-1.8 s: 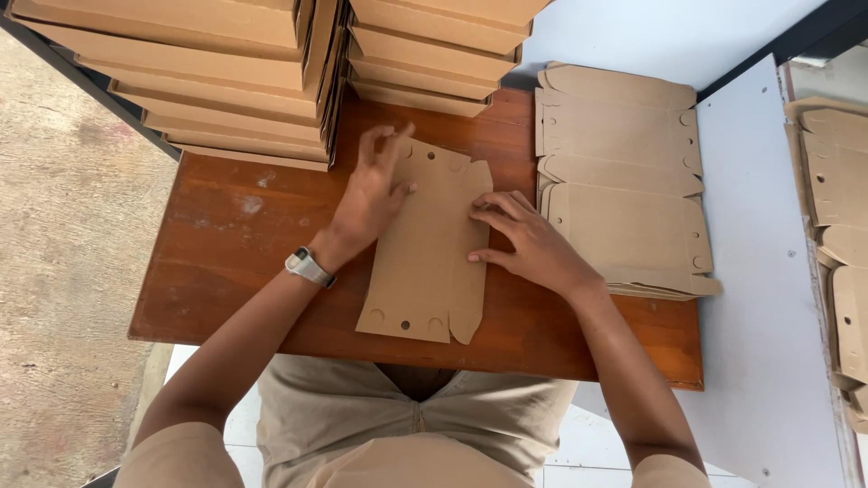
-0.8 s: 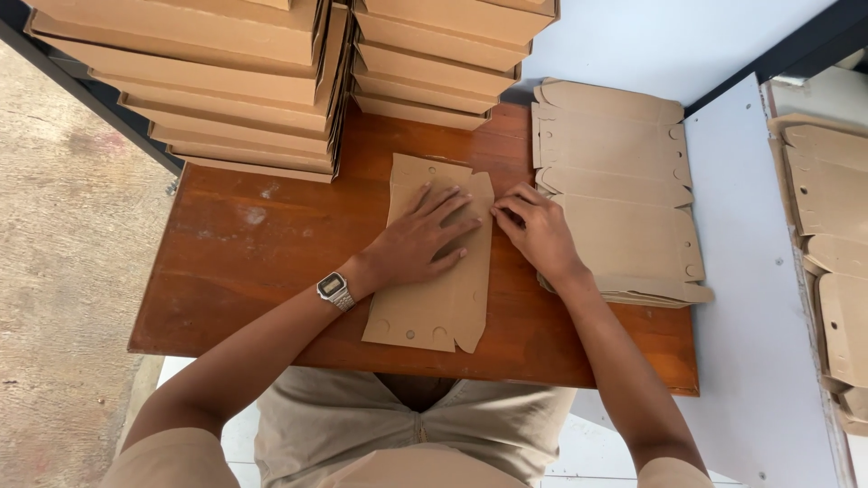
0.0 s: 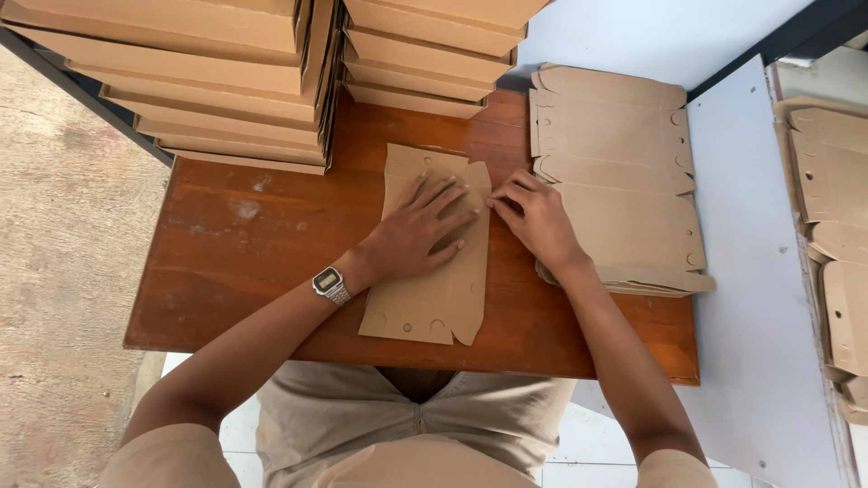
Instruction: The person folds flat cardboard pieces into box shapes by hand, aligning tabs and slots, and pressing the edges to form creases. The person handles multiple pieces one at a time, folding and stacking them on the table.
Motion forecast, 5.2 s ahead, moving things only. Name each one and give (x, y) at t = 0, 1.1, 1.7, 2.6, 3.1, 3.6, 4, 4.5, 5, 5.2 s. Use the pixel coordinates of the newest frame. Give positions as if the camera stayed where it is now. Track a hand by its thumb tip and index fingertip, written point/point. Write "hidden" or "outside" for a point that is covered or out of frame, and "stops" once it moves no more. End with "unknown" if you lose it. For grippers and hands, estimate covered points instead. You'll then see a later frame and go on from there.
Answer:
brown die-cut cardboard box blank: (429, 247) (430, 248) (428, 248) (428, 248) (426, 248) (432, 246) (440, 244) (462, 295) (393, 270) (395, 268)
left hand: (461, 245)/(475, 217) (461, 242)/(473, 216) (460, 242)/(472, 215) (460, 243)/(472, 215) (458, 245)/(472, 215) (430, 210)/(388, 198) (451, 221)/(446, 184) (379, 339)/(441, 327) (356, 365)/(340, 287) (361, 325)/(329, 284)
right hand: (494, 196)/(494, 197) (486, 276)/(487, 279) (481, 305)/(483, 308) (486, 237)/(487, 238) (490, 189)/(489, 190) (490, 224)/(502, 219) (510, 233)/(513, 226) (604, 163)/(561, 187) (511, 201)/(518, 222) (518, 198)/(531, 220)

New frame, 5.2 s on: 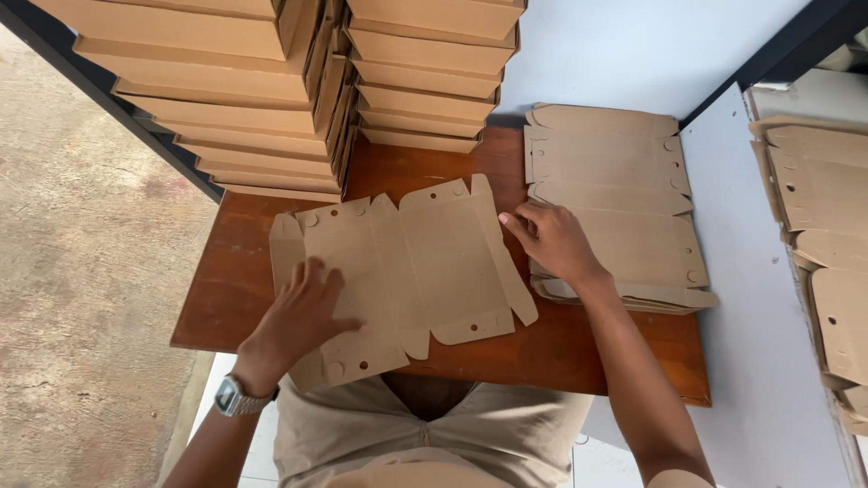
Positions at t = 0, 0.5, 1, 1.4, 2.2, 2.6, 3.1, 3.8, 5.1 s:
brown die-cut cardboard box blank: (397, 279) (399, 288) (393, 293) (390, 297) (388, 298) (388, 297) (387, 297) (386, 296) (393, 301)
left hand: (366, 329)/(340, 293) (449, 285)/(444, 239) (464, 228)/(453, 205) (463, 235)/(453, 223) stops
right hand: (507, 216)/(522, 236) (499, 224)/(501, 229) (478, 245)/(475, 246) (478, 236)/(471, 239) (469, 199)/(465, 203) (464, 191)/(459, 194) (471, 206)/(471, 211) (490, 247)/(487, 253) (507, 278)/(506, 280)

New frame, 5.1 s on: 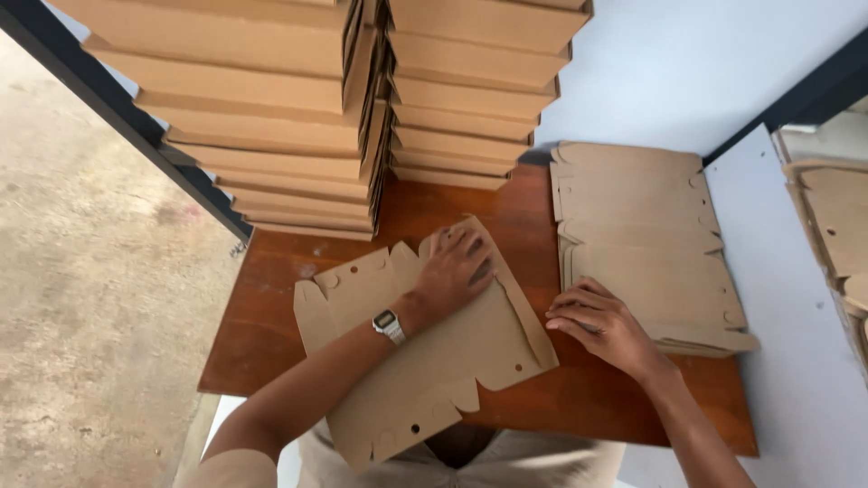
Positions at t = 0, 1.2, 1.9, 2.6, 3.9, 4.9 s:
brown die-cut cardboard box blank: (426, 339) (480, 377) (464, 355) (461, 356) (463, 359) (459, 346)
left hand: (493, 272)/(489, 257) (553, 392)/(533, 328) (505, 263)/(505, 257) (496, 263)/(499, 262) (498, 264)/(501, 263) (512, 296)/(507, 252)
right hand: (548, 320)/(548, 322) (574, 264)/(568, 273) (557, 258)/(563, 268) (517, 258)/(516, 256) (524, 241)/(525, 239) (532, 263)/(539, 254)

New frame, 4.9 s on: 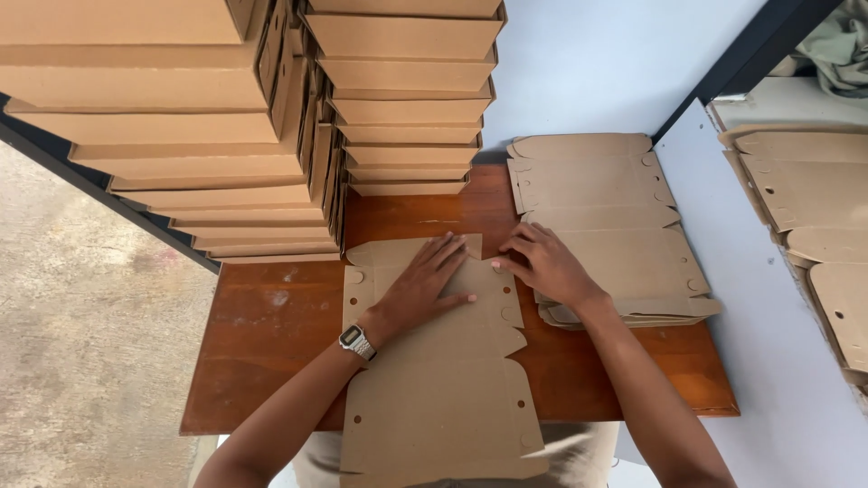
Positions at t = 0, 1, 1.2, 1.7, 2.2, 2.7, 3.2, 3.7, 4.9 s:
right hand: (495, 262)/(501, 252) (479, 285)/(469, 279) (484, 278)/(483, 277) (482, 262)/(481, 263) (481, 254)/(482, 254) (482, 265)/(484, 267) (487, 292)/(490, 291) (492, 313)/(497, 313) (482, 262)/(484, 262)

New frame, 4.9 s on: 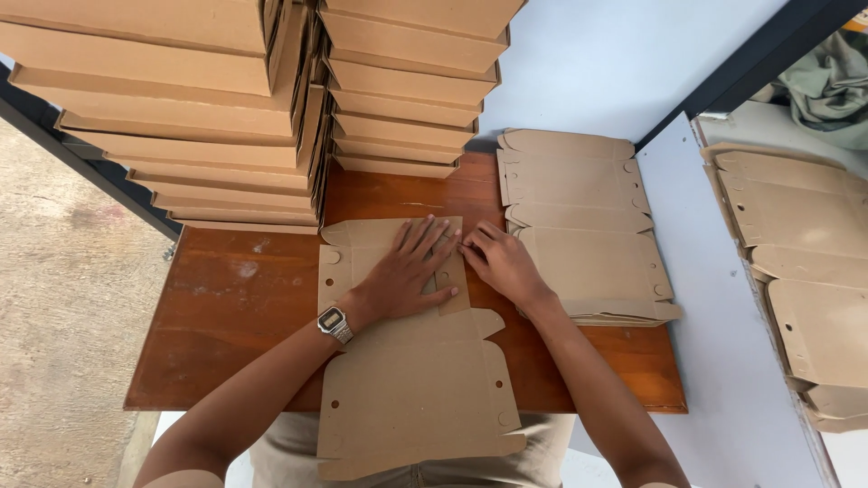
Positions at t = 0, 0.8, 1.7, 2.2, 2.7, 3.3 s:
left hand: (458, 293)/(460, 236) (456, 289)/(458, 243) (462, 305)/(460, 298) (466, 311)/(455, 307) (469, 312)/(459, 307) (470, 317)/(462, 308)
right hand: (465, 247)/(468, 247) (489, 264)/(496, 271) (481, 306)/(470, 304) (483, 300)/(479, 295) (477, 290)/(485, 289) (481, 291)/(483, 292)

